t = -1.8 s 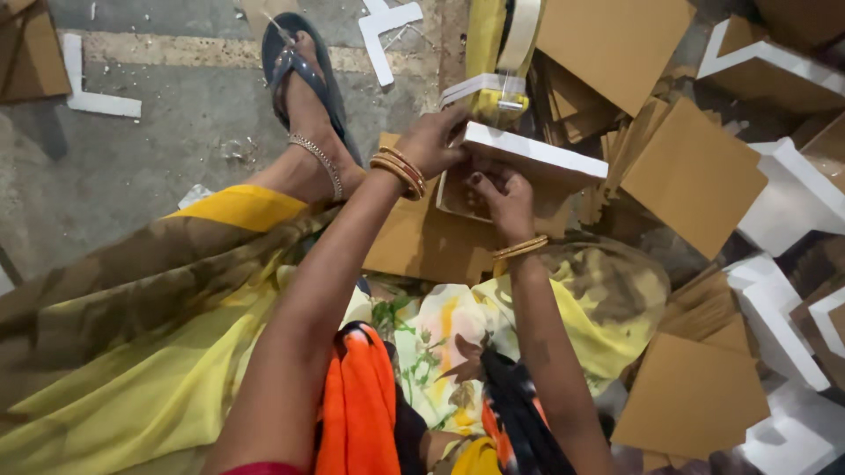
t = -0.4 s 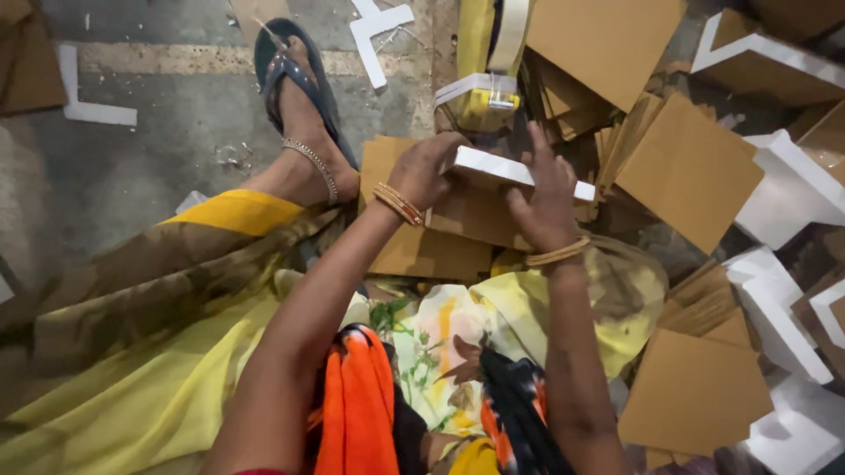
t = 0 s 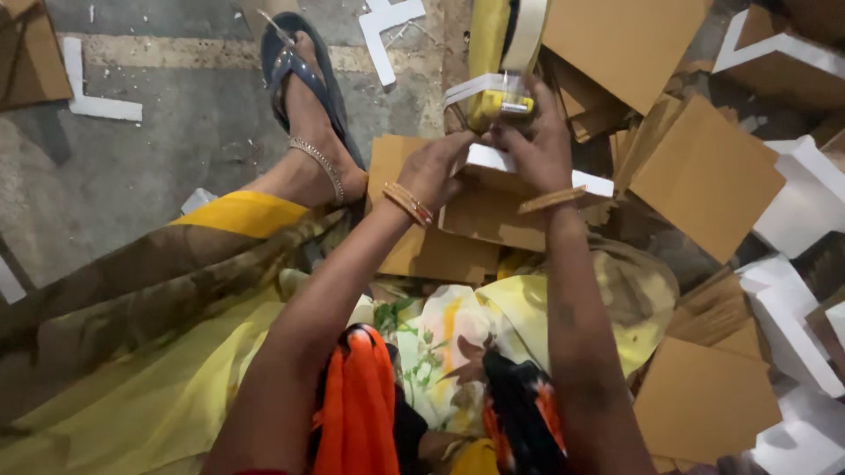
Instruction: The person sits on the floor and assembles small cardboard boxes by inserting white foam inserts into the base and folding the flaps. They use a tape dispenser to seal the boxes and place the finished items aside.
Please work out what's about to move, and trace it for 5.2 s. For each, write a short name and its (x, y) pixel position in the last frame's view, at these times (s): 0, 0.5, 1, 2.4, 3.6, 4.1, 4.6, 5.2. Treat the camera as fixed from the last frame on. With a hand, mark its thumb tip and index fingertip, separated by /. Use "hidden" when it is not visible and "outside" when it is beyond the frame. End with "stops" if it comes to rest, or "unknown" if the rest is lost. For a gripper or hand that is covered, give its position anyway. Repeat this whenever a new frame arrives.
cardboard-covered white foam corner piece: (522, 195) (505, 201) (503, 217) (484, 206) (49, 241) (49, 241) hidden hidden
white L-shaped foam insert: hidden outside outside outside outside hidden hidden (438, 218)
left hand: (465, 174)/(473, 135) (448, 172)/(469, 142) (445, 199)/(458, 174) (441, 192)/(448, 161) outside unknown
right hand: (497, 125)/(522, 74) (489, 126)/(519, 70) (477, 141)/(523, 71) (457, 135)/(459, 113) (302, 111)/(300, 77) (393, 180)/(410, 137) (470, 145)/(461, 133) (481, 212)/(498, 171)

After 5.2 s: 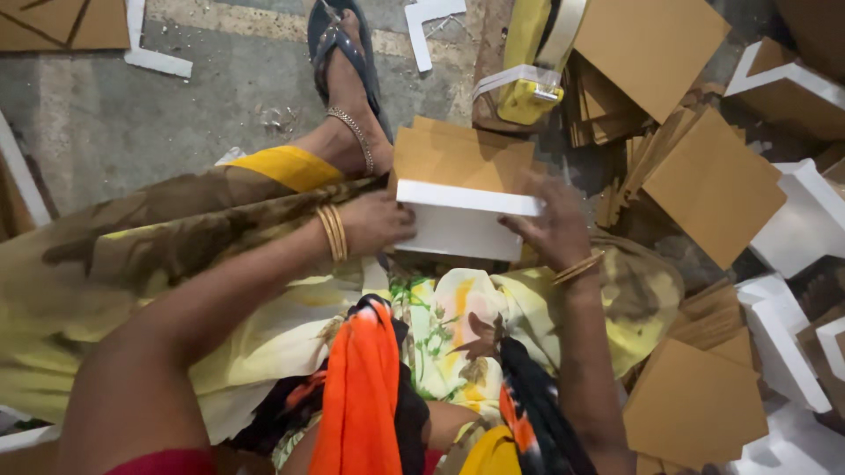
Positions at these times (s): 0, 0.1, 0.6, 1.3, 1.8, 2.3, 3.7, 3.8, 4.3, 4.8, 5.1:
white L-shaped foam insert: (462, 218) (455, 215) (450, 219) (472, 201) (492, 181) (491, 177) (484, 186) (488, 180) (497, 181) (500, 186) (503, 184)
creased brown cardboard sheet: (714, 190) (714, 190) (714, 190) (714, 190) (714, 190) (714, 190) (700, 174) (703, 174) (717, 176) (710, 182) (703, 177)
left hand: (395, 240)/(408, 231) (383, 222)/(387, 215) (412, 149)/(415, 129) (454, 195)/(466, 172) (482, 177)/(499, 136) (492, 172)/(514, 136) (501, 175)/(513, 146) (499, 174)/(513, 142) (505, 177)/(512, 146) stops
right hand: (508, 215)/(529, 176) (500, 221)/(512, 192) (502, 238)/(502, 203) (504, 203)/(560, 168) (518, 182)/(561, 152) (512, 187)/(550, 155) (685, 240)/(696, 187) (687, 245)/(696, 189) (716, 246)/(712, 195) (683, 236)/(710, 199) (695, 213)/(750, 150)

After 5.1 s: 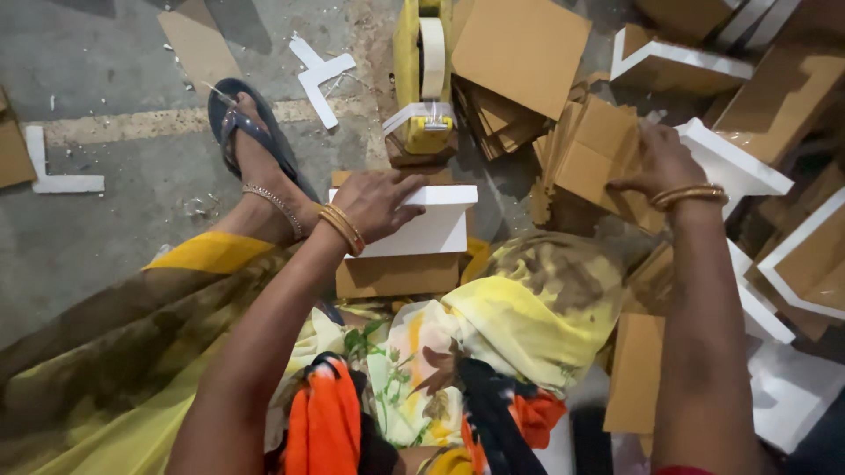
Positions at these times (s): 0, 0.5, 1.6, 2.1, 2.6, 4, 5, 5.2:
white L-shaped foam insert: (412, 218) (413, 217) (408, 209) (413, 202) (406, 198) (400, 192) (387, 183) (383, 185)
creased brown cardboard sheet: (610, 156) (612, 160) (393, 241) (401, 232) (406, 225) (393, 226) (396, 212) (394, 213)
left hand: (423, 210)/(422, 179) (422, 208)/(409, 184) (425, 204)/(410, 181) (399, 206)/(406, 182) (402, 209)/(402, 174) (366, 192)/(371, 168) (386, 182)/(387, 158) (387, 182)/(386, 165)
right hand: (611, 191)/(640, 122) (618, 181)/(658, 127) (413, 219)/(410, 207) (427, 236)/(436, 213) (401, 262)/(397, 225) (461, 197)/(460, 169) (447, 198)/(444, 162) (477, 160)/(468, 132)

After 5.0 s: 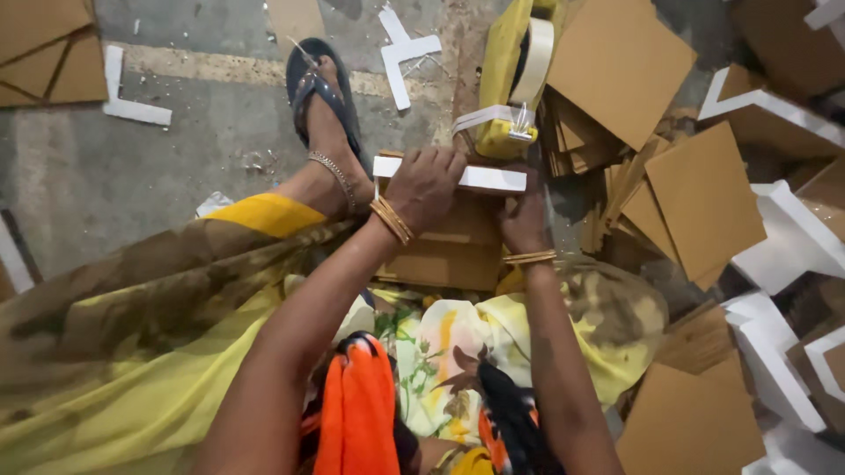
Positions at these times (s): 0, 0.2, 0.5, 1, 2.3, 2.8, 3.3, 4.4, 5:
white L-shaped foam insert: (452, 182) (449, 183) (452, 186) (451, 182) (452, 192) (458, 192) (455, 191) (516, 205) (529, 194)
creased brown cardboard sheet: (456, 212) (456, 214) (459, 217) (456, 215) (456, 222) (456, 228) (455, 225) (493, 231) (522, 223)
left hand: (453, 181)/(460, 158) (454, 182)/(456, 165) (453, 181)/(458, 164) (452, 175)/(462, 148) (454, 190)/(465, 172) (459, 197)/(474, 178) (459, 191)/(470, 177) (454, 180)/(468, 169) (495, 189)/(489, 163)
right hand: (505, 208)/(511, 173) (546, 178)/(543, 148) (529, 117)/(524, 125) (501, 214)/(502, 202) (509, 176)/(537, 136) (526, 187)/(527, 172) (505, 214)/(505, 198) (493, 201)/(494, 195) (485, 206)/(486, 199)

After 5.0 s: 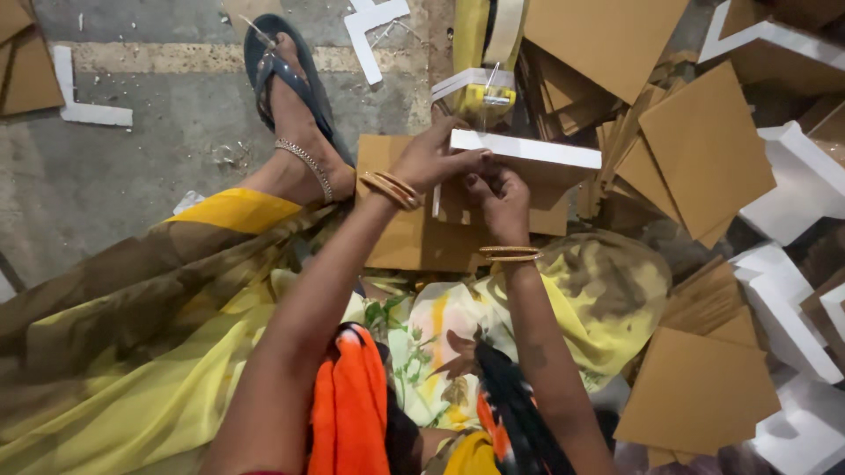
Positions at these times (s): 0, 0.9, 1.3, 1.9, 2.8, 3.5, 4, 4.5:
white L-shaped foam insert: (518, 161) (510, 186) (513, 183) (501, 213) (507, 203) (505, 203) (435, 186) (435, 180)
creased brown cardboard sheet: (512, 193) (492, 214) (490, 213) (480, 239) (490, 233) (483, 228) (446, 220) (444, 214)
left hand: (480, 159)/(473, 131) (453, 177)/(462, 151) (446, 173)/(463, 139) (433, 211)/(445, 185) (463, 211)/(466, 175) (448, 210)/(443, 161) (448, 183)/(458, 149) (441, 180)/(452, 149)
right hand: (473, 178)/(473, 170) (480, 171)/(526, 107) (487, 126)/(518, 74) (456, 162)/(468, 130) (468, 164)/(454, 141) (496, 214)/(483, 174) (451, 260)/(455, 236) (540, 122)/(538, 116)

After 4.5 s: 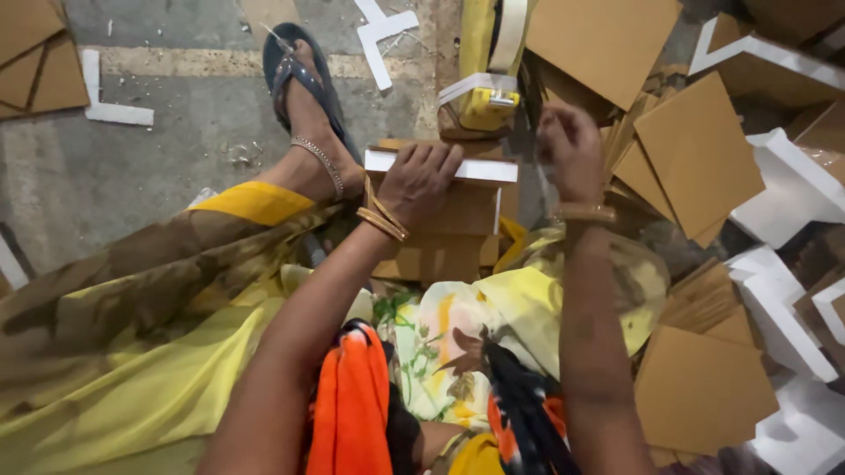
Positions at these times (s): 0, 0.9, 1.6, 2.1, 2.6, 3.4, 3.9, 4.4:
white L-shaped foam insert: (441, 175) (439, 171) (442, 155) (443, 162) (441, 166) (455, 193) (478, 196) (499, 185)
creased brown cardboard sheet: (449, 208) (446, 203) (447, 193) (448, 197) (446, 200) (447, 227) (465, 226) (492, 213)
brown cardboard backing sheet: (446, 152) (441, 146) (444, 142) (446, 139) (445, 144) hidden hidden (502, 166)
left hand: (447, 176)/(457, 146) (447, 170)/(456, 142) (448, 158)/(458, 132) (446, 167)/(457, 138) (448, 167)/(460, 143) (463, 191)/(475, 176) (448, 176)/(461, 162) (430, 175)/(441, 153)
right hand: (542, 120)/(541, 115) (547, 114)/(533, 112) (491, 194)/(490, 191) (499, 185)/(522, 161) (498, 133)/(516, 84) (501, 187)/(500, 170) (537, 223)/(524, 183) (547, 103)/(543, 94)

